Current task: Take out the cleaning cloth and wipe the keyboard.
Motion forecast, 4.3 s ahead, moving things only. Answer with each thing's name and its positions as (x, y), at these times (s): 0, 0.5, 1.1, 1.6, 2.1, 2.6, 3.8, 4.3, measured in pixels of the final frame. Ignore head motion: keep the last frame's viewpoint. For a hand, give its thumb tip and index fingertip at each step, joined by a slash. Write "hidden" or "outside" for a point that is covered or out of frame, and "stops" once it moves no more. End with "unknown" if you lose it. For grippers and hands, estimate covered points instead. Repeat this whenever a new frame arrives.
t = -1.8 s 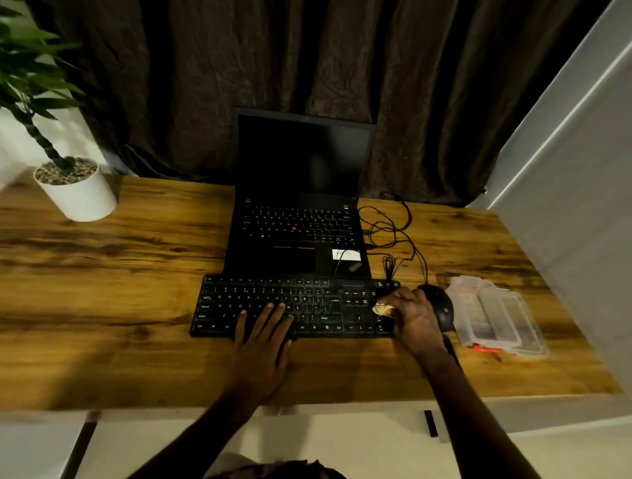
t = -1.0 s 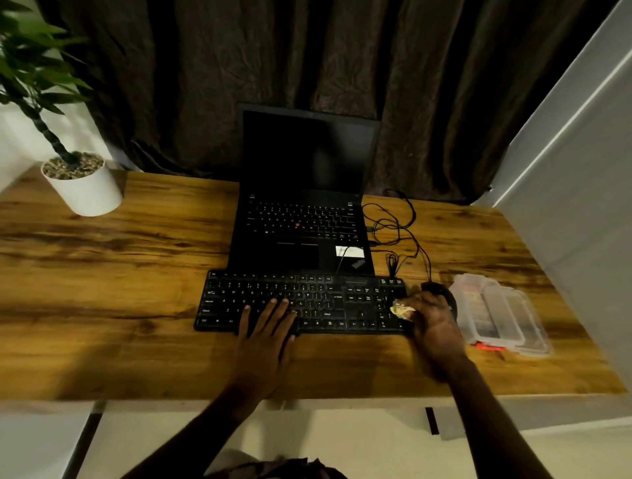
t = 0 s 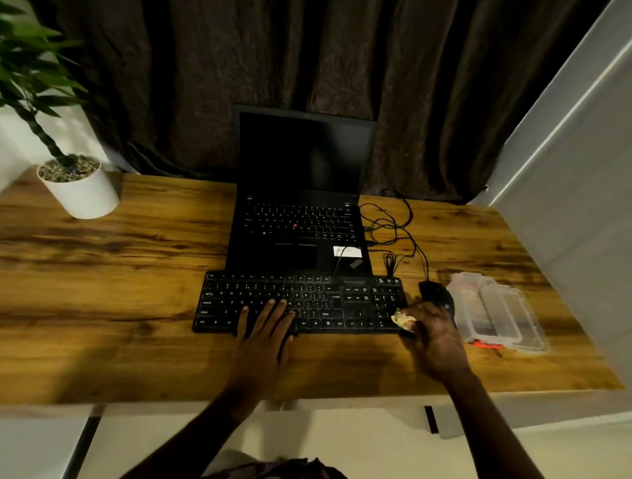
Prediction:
yellow cleaning cloth: (404, 320) (403, 320) (398, 322) (387, 321) (372, 315) (362, 311) (338, 311) (307, 308)
right hand: (406, 335)/(401, 312) (402, 338)/(400, 313) (398, 338)/(396, 316) (383, 333)/(383, 312) (378, 322)/(372, 301) (371, 318)/(362, 299) (345, 313)/(336, 297) (316, 306)/(305, 293)

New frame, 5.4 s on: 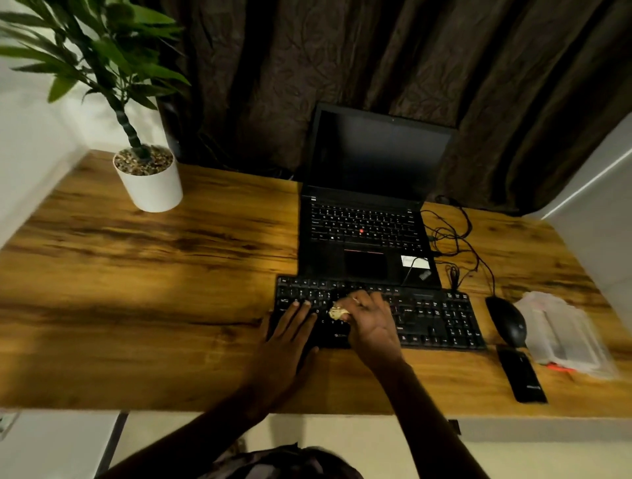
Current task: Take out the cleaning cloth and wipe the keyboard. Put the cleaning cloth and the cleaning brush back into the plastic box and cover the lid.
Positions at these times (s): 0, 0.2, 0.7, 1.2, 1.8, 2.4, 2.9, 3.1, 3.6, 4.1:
yellow cleaning cloth: (339, 313) (339, 315) (356, 313) (404, 301) (514, 314) (560, 319) (545, 333) (540, 345) (563, 343) (570, 340)
left hand: (315, 345)/(310, 316) (315, 343)/(310, 315) (351, 342)/(337, 291) (410, 317)/(404, 293) (518, 320)/(503, 304) (571, 323)/(554, 304) (556, 333)/(549, 330) (557, 335)/(544, 334) (532, 324)/(545, 326) (522, 326)/(523, 321)
right hand: (350, 318)/(339, 305) (347, 318)/(338, 305) (351, 311)/(363, 290) (423, 322)/(428, 299) (537, 325)/(540, 315) (582, 312)/(592, 297) (552, 321)/(549, 305) (544, 322)/(538, 309) (590, 335)/(569, 333) (520, 368)/(523, 344)

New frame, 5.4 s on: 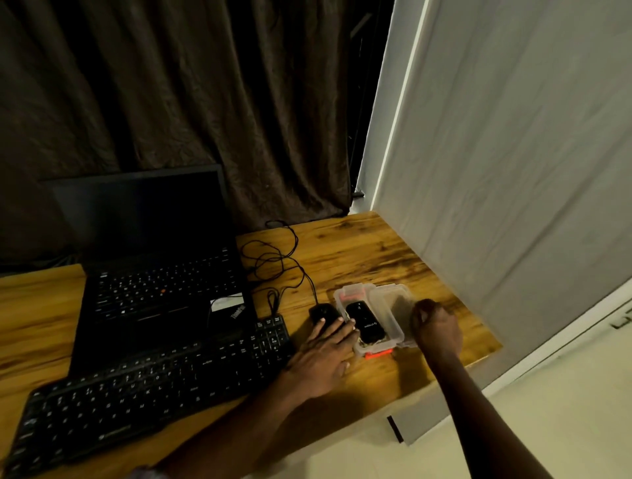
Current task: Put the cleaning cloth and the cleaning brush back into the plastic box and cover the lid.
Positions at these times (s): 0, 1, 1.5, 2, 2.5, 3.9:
clear plastic box lid: (397, 312) (367, 291) (363, 312) (367, 317) stops
left hand: (349, 358)/(359, 323) (340, 337)/(345, 308) (330, 319)/(329, 297) (341, 305)/(337, 289) (349, 304)/(338, 289) (344, 307)/(343, 290)
right hand: (414, 309)/(418, 308) (378, 320)/(377, 299) (354, 348)/(359, 319) (361, 355)/(358, 327) (389, 343)/(403, 318) (389, 350)/(391, 334)

